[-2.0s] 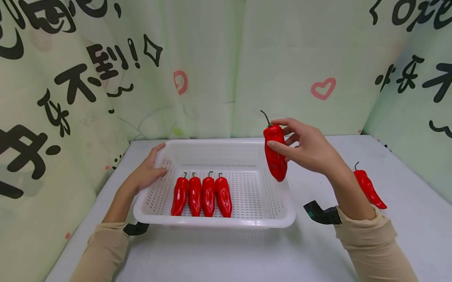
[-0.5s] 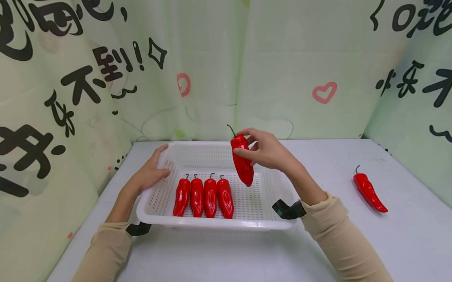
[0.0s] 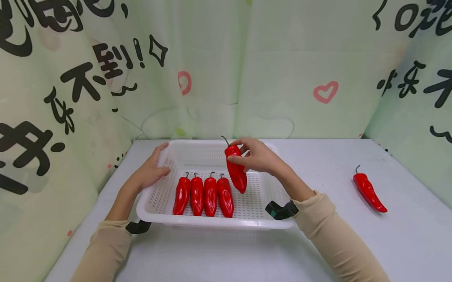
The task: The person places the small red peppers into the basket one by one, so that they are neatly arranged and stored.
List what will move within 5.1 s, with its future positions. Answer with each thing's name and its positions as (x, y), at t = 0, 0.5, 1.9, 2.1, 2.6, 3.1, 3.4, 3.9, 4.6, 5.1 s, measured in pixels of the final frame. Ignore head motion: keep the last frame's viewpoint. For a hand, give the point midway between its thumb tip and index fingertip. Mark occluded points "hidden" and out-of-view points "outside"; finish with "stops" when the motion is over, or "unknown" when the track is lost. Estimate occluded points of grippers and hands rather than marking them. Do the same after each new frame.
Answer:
small red pepper: (236, 168) (238, 185) (239, 198) stops
right hand: (237, 154) (239, 170) (242, 146) (250, 143) (269, 146) (286, 142) (294, 140) (319, 137) (342, 141) (352, 149)

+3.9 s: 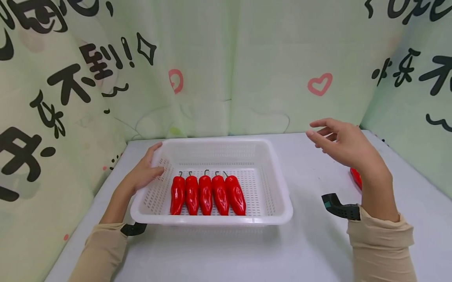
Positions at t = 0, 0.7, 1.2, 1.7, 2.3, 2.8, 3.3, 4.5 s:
small red pepper: (357, 179) (357, 179) (357, 179) (357, 179) (357, 179) (357, 180) (358, 181) (345, 160)
right hand: (313, 131) (337, 134) (348, 141) (359, 153) (355, 167) unknown

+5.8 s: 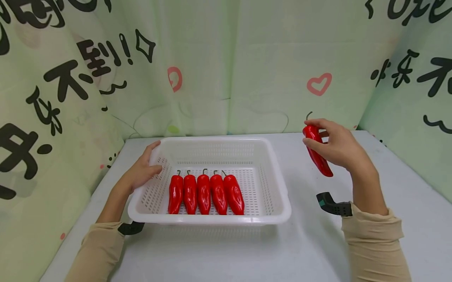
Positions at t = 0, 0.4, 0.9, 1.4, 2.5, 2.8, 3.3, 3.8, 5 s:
small red pepper: (316, 152) (308, 151) (300, 151) (285, 151) (256, 153) (251, 156) (248, 169) (245, 187) (250, 196)
right hand: (308, 132) (300, 130) (292, 131) (278, 133) (250, 137) (243, 142) (239, 157) (241, 172) unknown

